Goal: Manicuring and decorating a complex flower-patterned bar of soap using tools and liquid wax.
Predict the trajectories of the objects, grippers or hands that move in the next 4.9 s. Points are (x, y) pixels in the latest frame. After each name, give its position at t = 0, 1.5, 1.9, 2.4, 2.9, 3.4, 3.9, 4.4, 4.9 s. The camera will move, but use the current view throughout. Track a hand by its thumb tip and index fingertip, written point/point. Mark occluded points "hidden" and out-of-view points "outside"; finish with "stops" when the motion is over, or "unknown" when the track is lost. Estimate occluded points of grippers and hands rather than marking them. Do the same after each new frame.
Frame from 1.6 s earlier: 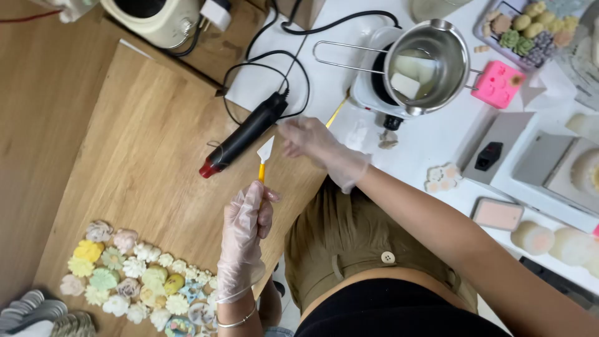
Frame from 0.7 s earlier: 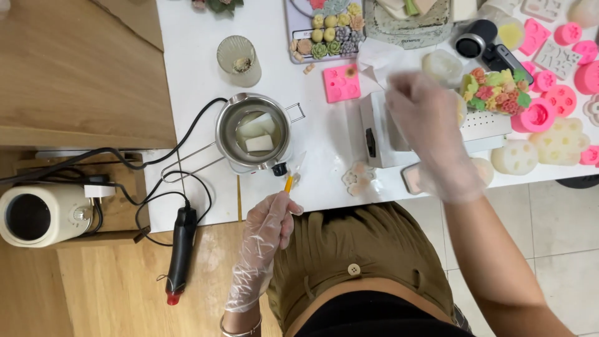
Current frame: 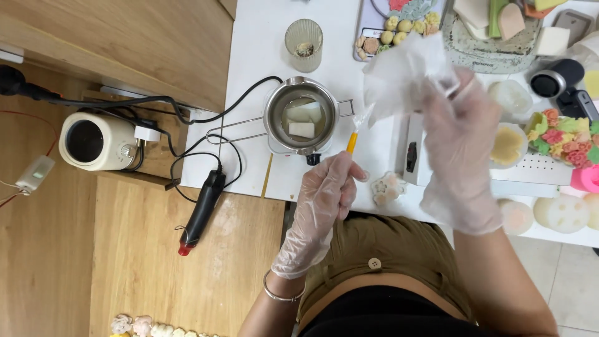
yellow-handled carving tool: (352, 143) (374, 155) (381, 118) (358, 120) (351, 122) (358, 127) (388, 137) (387, 145) (387, 150)
white tissue: (407, 77) (417, 108) (419, 93) (398, 113) (439, 92) (411, 113) (413, 110) (455, 102) (437, 115)
left hand: (341, 153)/(361, 181) (415, 173)/(387, 171) (418, 142)/(386, 138) (394, 148)/(366, 142) (379, 144)/(363, 146) (390, 148)/(365, 149) (375, 150)/(371, 148) (384, 157)/(369, 156) (405, 172)/(372, 153)
right hand: (427, 86)/(421, 85) (431, 97)/(417, 96) (430, 110)/(418, 114) (394, 131)/(394, 129) (455, 100)/(462, 114) (418, 128)/(415, 127) (404, 128)/(402, 136) (459, 101)/(461, 99) (428, 118)/(433, 113)

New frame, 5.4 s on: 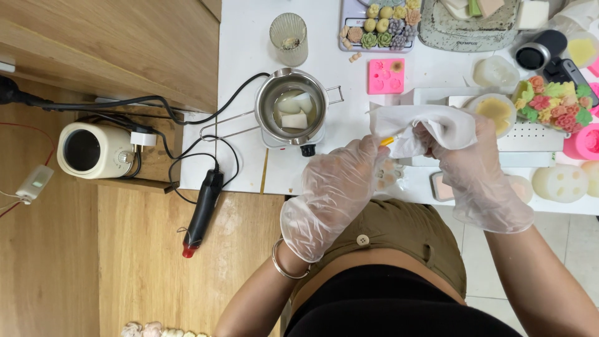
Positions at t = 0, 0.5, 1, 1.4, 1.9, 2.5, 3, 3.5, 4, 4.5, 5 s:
yellow-handled carving tool: (385, 142) (373, 152) (295, 188) (295, 192) (330, 184) (377, 149) (352, 146) (352, 119) (316, 99) (354, 35) (310, 1)
white tissue: (419, 128) (395, 141) (387, 116) (407, 65) (428, 74) stops
steel melting pot with wax blocks: (291, 106) (291, 106) (291, 106) (291, 106) (291, 106) (291, 106) (298, 116) (294, 112) (264, 89) (252, 84) (252, 84)
small white hot plate: (290, 140) (290, 140) (290, 140) (290, 140) (290, 140) (290, 140) (283, 133) (273, 131) (253, 120) stops
ribbed glass cup: (288, 38) (288, 38) (288, 38) (288, 38) (288, 38) (288, 38) (288, 38) (288, 38) (288, 38) (288, 38) (282, 3)
left hand: (382, 155)/(370, 147) (374, 160)/(360, 160) (293, 184)/(299, 179) (299, 192)/(292, 181) (335, 195)/(294, 162) (274, 165)/(270, 156) (264, 150)/(268, 145) (255, 144)/(260, 143) (232, 137)/(234, 128) (285, 169)/(288, 166) (289, 188)/(286, 182)
right hand: (416, 131)/(424, 124) (398, 151)/(394, 137) (396, 130)/(391, 107) (422, 56)/(423, 60) (343, 175)/(340, 167) (369, 133)/(365, 136) (347, 124)/(343, 120) (335, 122)/(335, 117) (308, 87)/(305, 87) (320, 56)/(343, 10) (281, 30)/outside

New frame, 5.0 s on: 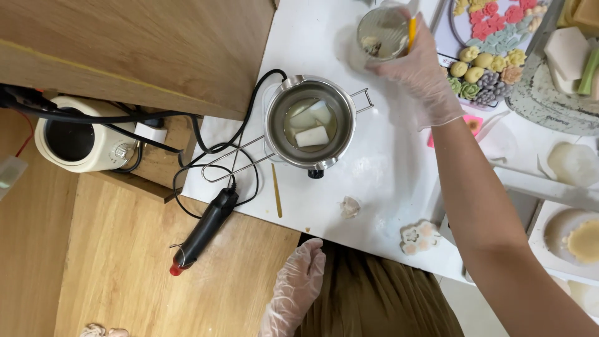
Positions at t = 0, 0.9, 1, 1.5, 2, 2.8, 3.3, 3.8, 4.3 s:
yellow-handled carving tool: (412, 34) (412, 130) (415, 126) (420, 138) stops
white tissue: (498, 139) (498, 139) (498, 139) (498, 139) (512, 124) (274, 10) (357, 103) (373, 100) (389, 56)
ribbed glass cup: (382, 36) (374, 21) stops
small crumpled paper wad: (350, 207) (350, 207) (350, 207) (339, 204) (270, 219) (269, 226) stops
left hand: (321, 256)/(319, 244) (342, 242)/(330, 219) (351, 235)/(335, 210) (341, 218)/(346, 212) (279, 224)/(263, 212) (266, 270)/(233, 259) (291, 254)/(269, 224) (298, 258)/(284, 227) (300, 267)/(289, 239)
right hand: (367, 68)/(385, 13) (411, 133)/(419, 120) (418, 142)/(425, 126) (445, 199)/(449, 186) (504, 129)/(511, 127) (279, 11)/(262, 11) (361, 117)/(346, 111) (370, 110)/(370, 98) (390, 65)/(397, 66)

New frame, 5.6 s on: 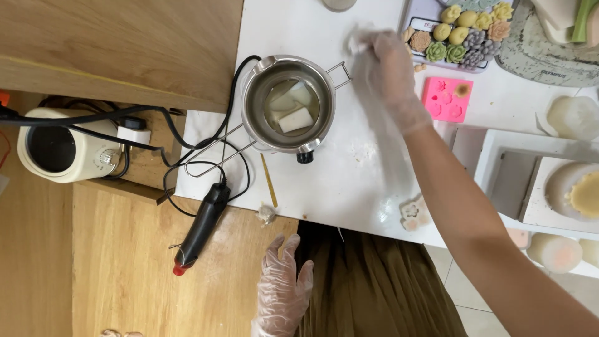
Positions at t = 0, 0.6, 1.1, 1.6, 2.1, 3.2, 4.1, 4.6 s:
white tissue: (362, 41) (371, 50) (375, 139) (381, 145) (397, 5) (374, 163) (284, 181) (303, 177)
ribbed glass cup: (339, 4) (339, 4) (339, 4) outside hidden (364, 278) (355, 256) (347, 227)
left hand: (308, 262)/(294, 238) (341, 248)/(329, 215) (360, 13)/outside outside unknown
right hand: (370, 50)/(363, 44) (374, 69)/(374, 62) (381, 150)/(372, 144) (388, 153)/(382, 151) (392, 20)/(395, 8) (381, 174)/(379, 168) (301, 193)/(287, 195) (316, 190)/(300, 192)

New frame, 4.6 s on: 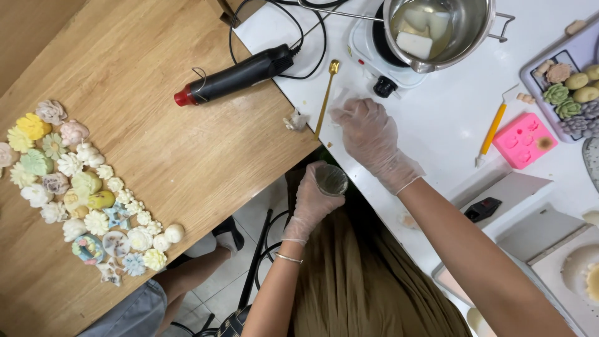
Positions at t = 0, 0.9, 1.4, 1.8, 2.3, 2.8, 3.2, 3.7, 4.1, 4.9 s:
yellow-handled carving tool: (493, 129) (493, 129) (493, 129) (493, 129) (493, 129) (493, 129) (505, 108) (304, 129) (299, 117) (275, 126)
white tissue: (344, 104) (423, 136) stops
ribbed glass cup: (330, 180) (270, 189) (240, 157) (249, 155) (234, 149) stops
small crumpled paper wad: (297, 120) (297, 120) (297, 120) (297, 120) (297, 120) (285, 122) (276, 128) (266, 133) stops
long gold spoon: (327, 95) (327, 95) (327, 95) (327, 95) (335, 62) (333, 75) stops
left hand: (344, 198)/(324, 164) (292, 197)/(263, 158) (262, 160)/(225, 130) (270, 162)/(233, 130) (253, 194)/(238, 180) (305, 154)/(302, 128) (302, 146)/(291, 118) (294, 133)/(279, 100) (292, 121)/(272, 102) (298, 141)/(285, 112)
right hand: (348, 120)/(335, 109) (366, 154)/(373, 144) (319, 146)/(328, 145) (334, 94)/(341, 82) (328, 93)/(337, 93) (469, 134)/(482, 133) (494, 116)/(503, 114) (312, 131)/(311, 136) (305, 121)/(308, 127) (309, 122)/(309, 123)

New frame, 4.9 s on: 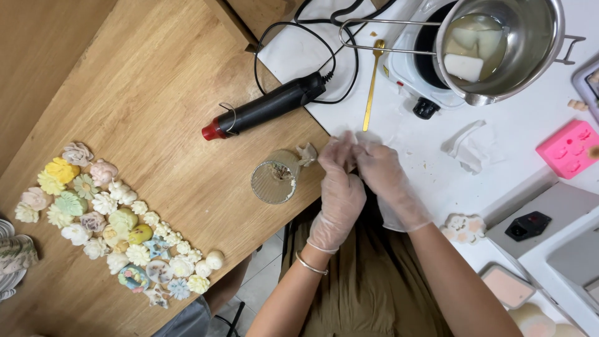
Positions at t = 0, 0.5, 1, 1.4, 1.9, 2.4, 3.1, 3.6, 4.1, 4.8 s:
yellow-handled carving tool: (332, 162) (321, 181) (279, 202) (411, 190) (519, 141) (513, 149) stops
white tissue: (475, 146) (475, 146) (475, 146) (475, 146) (475, 146) (413, 146) (361, 136) (360, 154) (364, 130) (452, 141)
ribbed glass cup: (275, 178) (275, 178) (275, 178) (275, 178) (275, 178) (275, 178) (275, 178) (275, 178) (261, 176) (355, 212)
long gold spoon: (372, 85) (372, 85) (372, 85) (372, 85) (367, 83) (336, 62) (322, 61) stops
black heat gun with red nozzle: (265, 106) (265, 106) (265, 106) (265, 106) (265, 106) (265, 106) (233, 90) (258, 134) stops
left hand: (350, 171)/(335, 141) (305, 226)/(278, 183) (267, 212)/(231, 190) (314, 208)/(318, 192) (371, 123)/(350, 124) (331, 95)/(315, 100) (306, 81)/(300, 80) (307, 197)/(269, 173) (303, 186)/(239, 166) (370, 236)/(354, 201)
right hand: (357, 146)/(355, 144) (324, 190)/(323, 192) (306, 212)/(288, 188) (405, 190)/(413, 178) (510, 148)/(538, 140) (415, 157)/(418, 149) (377, 145)/(356, 137) (377, 165)/(353, 156) (382, 145)/(368, 137) (454, 174)/(458, 143)

